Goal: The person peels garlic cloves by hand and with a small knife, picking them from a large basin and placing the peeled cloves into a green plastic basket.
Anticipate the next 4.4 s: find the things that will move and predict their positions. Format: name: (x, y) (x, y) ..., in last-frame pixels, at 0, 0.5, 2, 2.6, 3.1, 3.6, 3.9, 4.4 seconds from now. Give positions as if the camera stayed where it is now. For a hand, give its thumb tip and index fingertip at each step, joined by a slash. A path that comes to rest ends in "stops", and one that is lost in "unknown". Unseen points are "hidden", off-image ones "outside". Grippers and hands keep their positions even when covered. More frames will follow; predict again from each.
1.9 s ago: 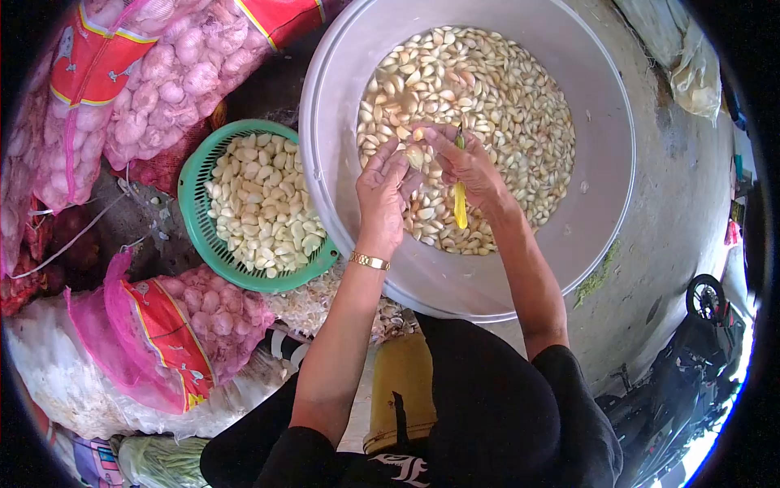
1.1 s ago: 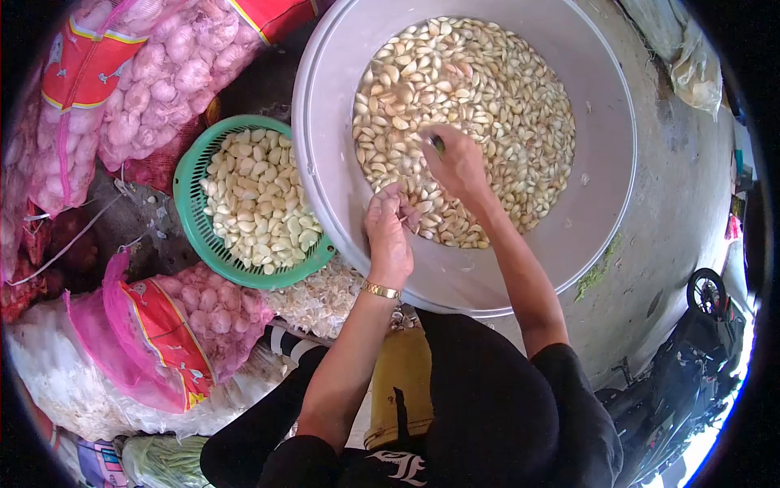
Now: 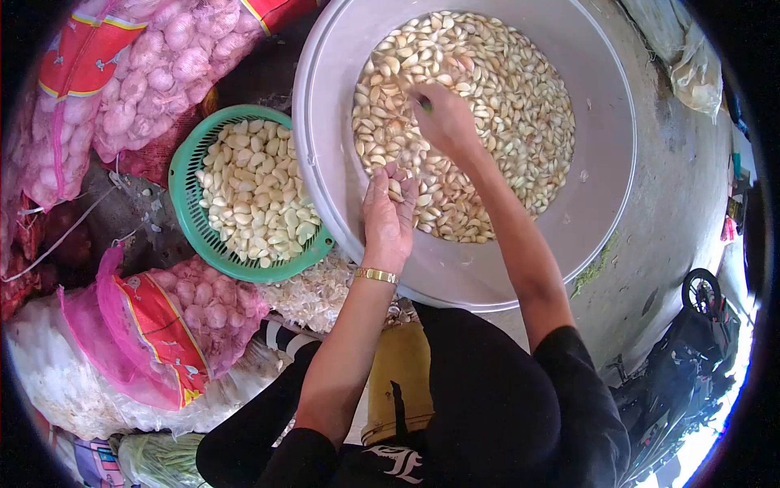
small yellow-handled knife: (436, 120) (462, 170) (462, 225) (511, 215) (490, 232) (480, 228) (483, 225) (489, 212)
handful of garlic cloves: (395, 189) (398, 188) (408, 188) (404, 210) (415, 200) (415, 198) (424, 206) (427, 210)
left hand: (378, 170)/(391, 169) (377, 166)/(396, 164) (406, 169)/(413, 156) (410, 188)/(407, 174) (413, 170)/(422, 172) (410, 168)/(423, 169) (431, 175)/(431, 177) (440, 178)/(444, 178)
right hand: (417, 105)/(412, 90) (418, 154)/(416, 133) (419, 207)/(426, 189) (490, 201)/(488, 185) (460, 194)/(454, 190) (454, 184)/(447, 184) (455, 182)/(453, 182) (464, 169)/(459, 171)

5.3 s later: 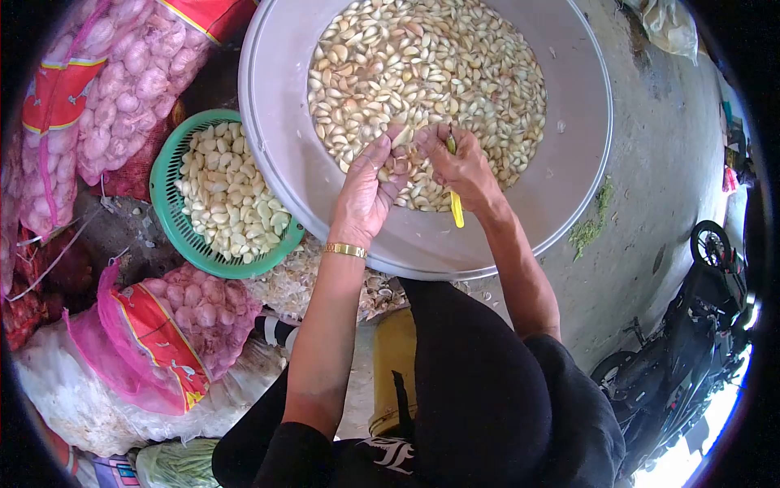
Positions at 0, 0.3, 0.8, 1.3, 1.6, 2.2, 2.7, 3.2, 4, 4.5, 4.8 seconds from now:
small yellow-handled knife: (453, 181) (456, 182) (443, 177) (528, 140) (519, 140) (538, 157) (526, 176) (479, 183) (545, 143) (535, 155) (548, 170)
handful of garlic cloves: (385, 172) (391, 176) (391, 177) (395, 170) (394, 168) (387, 170) (392, 167) (403, 170) (389, 166) stops
left hand: (384, 140)/(397, 130) (393, 140)/(408, 133) (398, 143)/(405, 140) (404, 150)/(406, 139) (397, 144)/(404, 142) (384, 136)/(392, 150) (389, 137)/(399, 144) (403, 145)/(408, 146) (386, 139)/(394, 151) stops
right hand: (421, 136)/(420, 153) (418, 136)/(418, 149) (405, 169)/(415, 164) (517, 126)/(517, 109) (491, 127)/(498, 122) (517, 138)/(517, 119) (490, 139)/(491, 137) (436, 148)/(437, 146) (518, 130)/(527, 136) (515, 146)/(528, 140) (520, 159)/(528, 147)

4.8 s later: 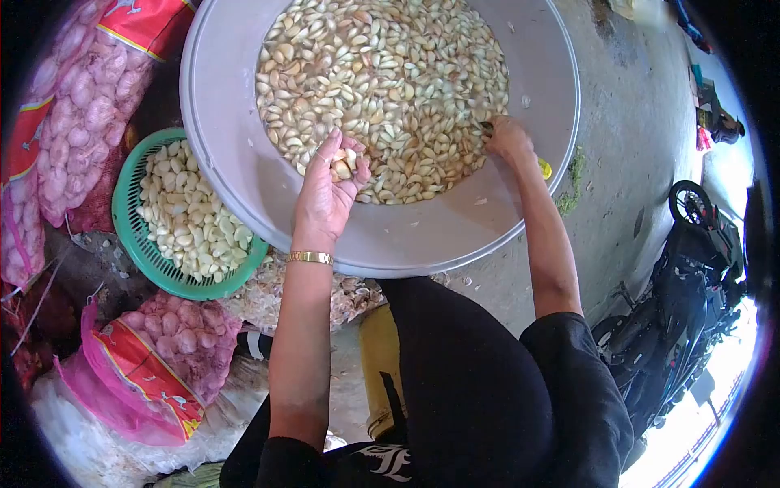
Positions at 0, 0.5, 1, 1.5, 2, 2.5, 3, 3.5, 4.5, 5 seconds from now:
small yellow-handled knife: (516, 148) (497, 155) (462, 168) (492, 159) (469, 188) (434, 151) (445, 159) (413, 110) (472, 172) (458, 185)
handful of garlic cloves: (344, 163) (337, 161) (331, 161) (331, 160) (329, 161) (329, 160) (332, 160) (326, 165) (341, 165) (345, 165)
left hand: (333, 134)/(344, 148) (327, 132)/(337, 141) (319, 133)/(326, 136) (319, 133)/(327, 137) (315, 130)/(325, 136) (317, 132)/(326, 136) (304, 131)/(327, 140) (303, 134)/(324, 145) (327, 131)/(343, 139) (335, 133)/(351, 139)
right hand: (486, 139)/(493, 126) (455, 150)/(468, 127) (422, 165)/(429, 146) (467, 145)/(468, 130) (435, 165)/(436, 148) (413, 148)/(416, 132) (409, 149)/(416, 134) (389, 104)/(393, 89) (438, 164)/(441, 146) (404, 167)/(410, 154)

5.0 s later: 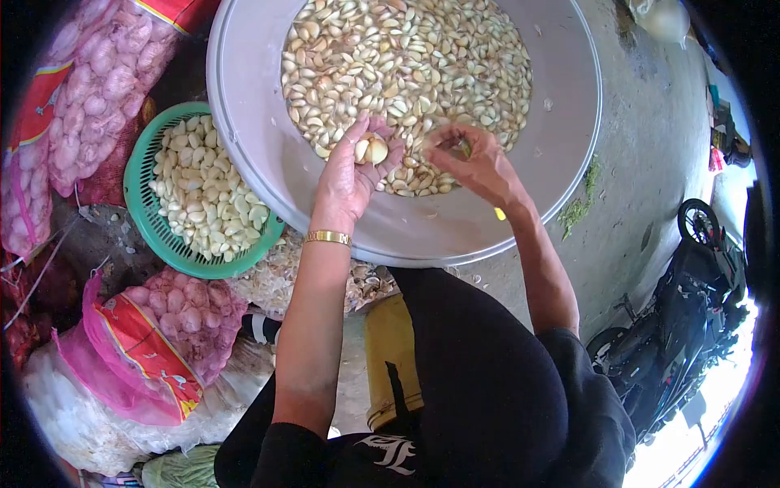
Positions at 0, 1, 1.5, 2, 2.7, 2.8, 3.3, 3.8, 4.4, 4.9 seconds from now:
small yellow-handled knife: (481, 179) (460, 188) (461, 132) (459, 120) outside outside outside outside outside outside
handful of garlic cloves: (370, 150) (369, 155) (370, 153) (371, 154) outside outside outside outside outside outside
left hand: (363, 118)/(378, 125) (363, 114)/(377, 124) (372, 120)/(379, 125) (375, 125)/(378, 120) outside outside outside outside outside outside
right hand: (430, 157)/(436, 145) (400, 170)/(408, 149) (435, 125)/(440, 110) (439, 114)/(445, 101) outside outside outside outside outside outside

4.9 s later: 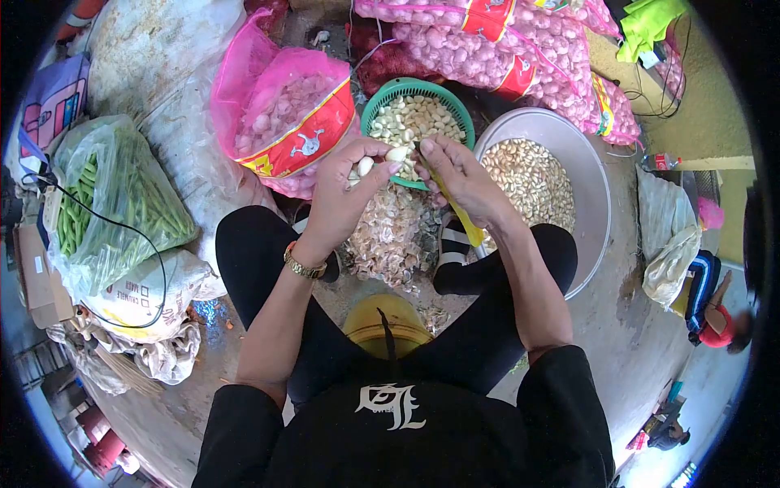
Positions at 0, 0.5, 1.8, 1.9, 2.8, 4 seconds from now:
small yellow-handled knife: (452, 203) (458, 212) (433, 210) (430, 209) (430, 198) (427, 200)
handful of garlic cloves: (363, 170) (373, 174) (352, 195) (338, 191) (357, 202) (328, 201)
large garlic clove: (397, 154) (402, 161) (371, 152) (358, 150) (382, 177) (359, 177)
left hand: (394, 167)/(391, 157) (398, 173)/(395, 161) (365, 157)/(374, 149) (348, 154)/(358, 143) (366, 165)/(376, 171) (347, 168)/(363, 163)
right hand: (429, 136)/(419, 166) (413, 146)/(408, 176) (401, 203)/(407, 193) (397, 213)/(406, 200) (413, 194)/(397, 164) (382, 187)/(377, 183)

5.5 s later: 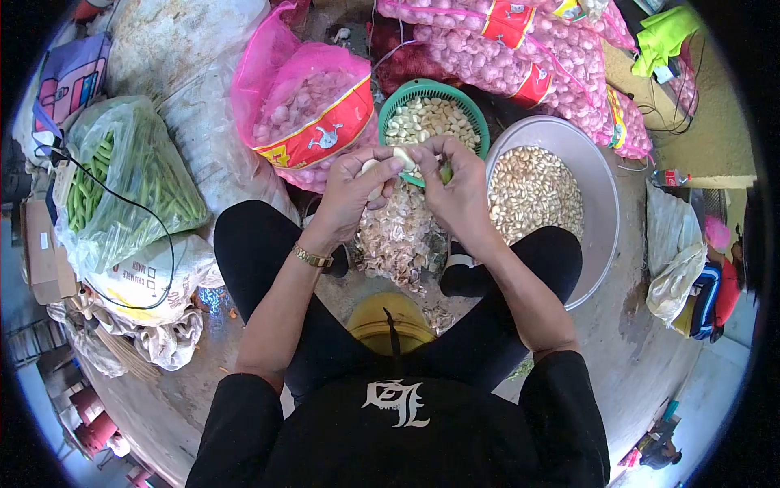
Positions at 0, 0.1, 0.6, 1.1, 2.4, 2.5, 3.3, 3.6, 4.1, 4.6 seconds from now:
small yellow-handled knife: (448, 195) (451, 204) (453, 200) (442, 209) (432, 209) (432, 211) (444, 191) (455, 181) (445, 216) (452, 198)
handful of garlic cloves: (372, 178) (372, 179) (381, 176) (362, 173) (357, 174) (355, 174) (369, 181) (371, 184) (362, 185) (366, 191)
large garlic clove: (403, 157) (405, 158) (409, 157) (388, 151) (374, 138) (372, 136) (391, 152) (397, 155) (390, 155) (395, 163)
left hand: (396, 161)/(401, 159) (397, 162)/(403, 159) (410, 162)/(415, 149) (387, 156)/(393, 144) (370, 143)/(379, 134) (366, 142)/(376, 131) (385, 154)/(388, 148) (391, 157)/(397, 146) (378, 157)/(386, 145) (387, 166)/(399, 157)
right hand: (419, 155)/(419, 153) (417, 155)/(418, 155) (427, 147)/(427, 150) (417, 201)/(416, 192) (408, 199)/(409, 188) (408, 205)/(407, 193) (408, 170)/(410, 160) (417, 151)/(420, 147) (423, 209)/(420, 201) (415, 186)/(412, 169)

